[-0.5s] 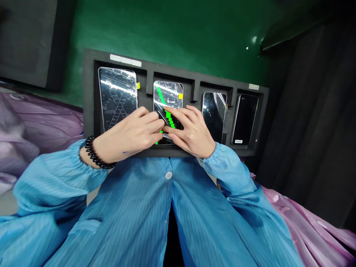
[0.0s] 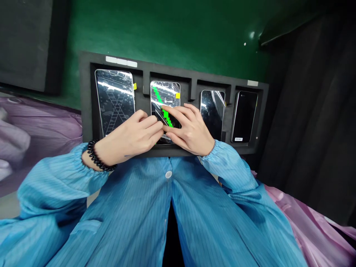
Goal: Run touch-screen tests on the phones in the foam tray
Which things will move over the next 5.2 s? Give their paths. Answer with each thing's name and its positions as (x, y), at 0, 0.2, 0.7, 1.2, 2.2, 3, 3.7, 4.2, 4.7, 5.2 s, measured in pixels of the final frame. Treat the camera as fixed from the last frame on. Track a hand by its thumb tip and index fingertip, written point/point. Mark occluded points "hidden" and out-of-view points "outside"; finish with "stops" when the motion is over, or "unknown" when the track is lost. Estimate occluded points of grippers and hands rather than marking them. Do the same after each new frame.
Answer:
clear screen film with yellow tab: (165, 112) (165, 112) (165, 116) (165, 117) (147, 30) outside hidden hidden hidden (115, 8)
left hand: (159, 132)/(156, 132) (158, 134)/(155, 132) (150, 140)/(152, 139) (151, 143)/(152, 140) (150, 25)/(157, 17) outside unknown
right hand: (166, 134)/(161, 128) (165, 134)/(159, 129) (164, 132)/(158, 127) (202, 110)/(191, 105) (203, 82)/(194, 74) (180, 107)/(176, 96) (167, 135)/(163, 125) (155, 157)/(152, 147) (162, 96)/(160, 88) (187, 101)/(180, 95)

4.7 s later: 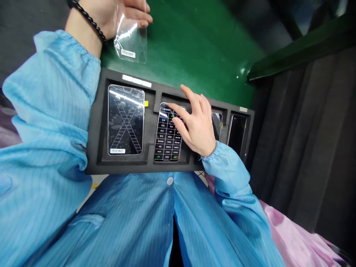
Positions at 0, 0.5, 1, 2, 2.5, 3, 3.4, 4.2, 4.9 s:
clear screen film with yellow tab: hidden (132, 29) (132, 30) hidden hidden (101, 138) (117, 163) (175, 137) (174, 136)
right hand: (173, 118)/(169, 108) (194, 123)/(187, 115) (190, 129)/(185, 115) (169, 176)/(162, 163) (163, 173)/(159, 159) (166, 173)/(160, 156) (174, 176)/(168, 152) (179, 144)/(187, 121) (183, 151)/(192, 130)

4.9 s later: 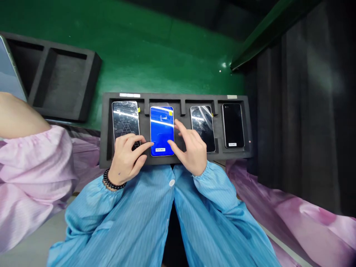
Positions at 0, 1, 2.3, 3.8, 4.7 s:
smartphone with test screen: (162, 131) (162, 131) (172, 163) (175, 190) (177, 179)
clear screen film with yellow tab: (162, 131) (162, 131) (174, 163) hidden (180, 184)
left hand: (145, 155)/(153, 143) (145, 127)/(154, 123) (168, 153)/(171, 131) (165, 192)/(169, 165) (180, 175)/(184, 156)
right hand: (170, 141)/(172, 121) (161, 164)/(152, 150) (219, 156)/(205, 146) unknown

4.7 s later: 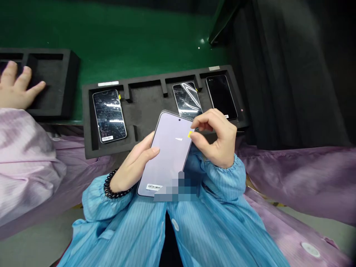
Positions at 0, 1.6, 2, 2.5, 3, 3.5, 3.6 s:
smartphone with test screen: (166, 156) (173, 137) (173, 139) (172, 139) (172, 137) (172, 134) (172, 133)
clear screen film with yellow tab: (166, 156) (129, 129) (126, 129) (129, 130) (126, 135) (128, 138) (126, 139)
left hand: (162, 144)/(169, 131) (158, 132)/(172, 112) (156, 128)/(172, 113) (156, 127)/(169, 115) unknown
right hand: (191, 127)/(192, 129) (181, 89)/(148, 73) (177, 86)/(150, 72) (172, 92)/(145, 77) (153, 145)/(124, 94) (158, 152)/(121, 108) (158, 153)/(121, 111)

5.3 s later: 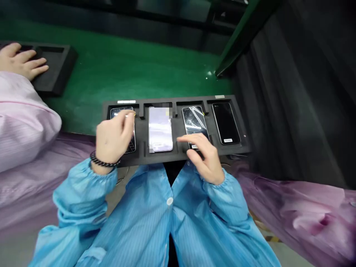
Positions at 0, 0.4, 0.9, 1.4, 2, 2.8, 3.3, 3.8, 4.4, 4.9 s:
left hand: (135, 118)/(139, 119) (104, 144)/(108, 133) (102, 145)/(107, 133) (102, 145)/(107, 133) (101, 145)/(107, 134) (102, 145)/(108, 134) (102, 144)/(110, 135) stops
right hand: (186, 151)/(176, 142) (158, 159)/(153, 147) (157, 160)/(154, 147) (157, 159)/(155, 139) (157, 160)/(153, 145) (157, 161)/(153, 139) (157, 160)/(152, 142) (157, 160)/(153, 141) stops

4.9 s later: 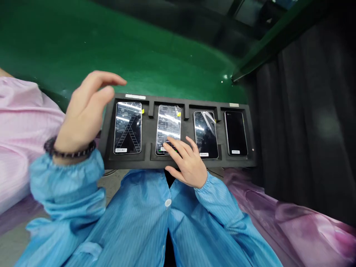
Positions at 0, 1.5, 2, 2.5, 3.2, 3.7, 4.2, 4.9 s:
right hand: (166, 166)/(162, 144) (141, 122)/(137, 109) (142, 119)/(140, 106) (142, 119)/(140, 108) (135, 129)/(134, 120) (125, 144)/(127, 135) (114, 166)/(116, 157) (123, 119)/(122, 109)

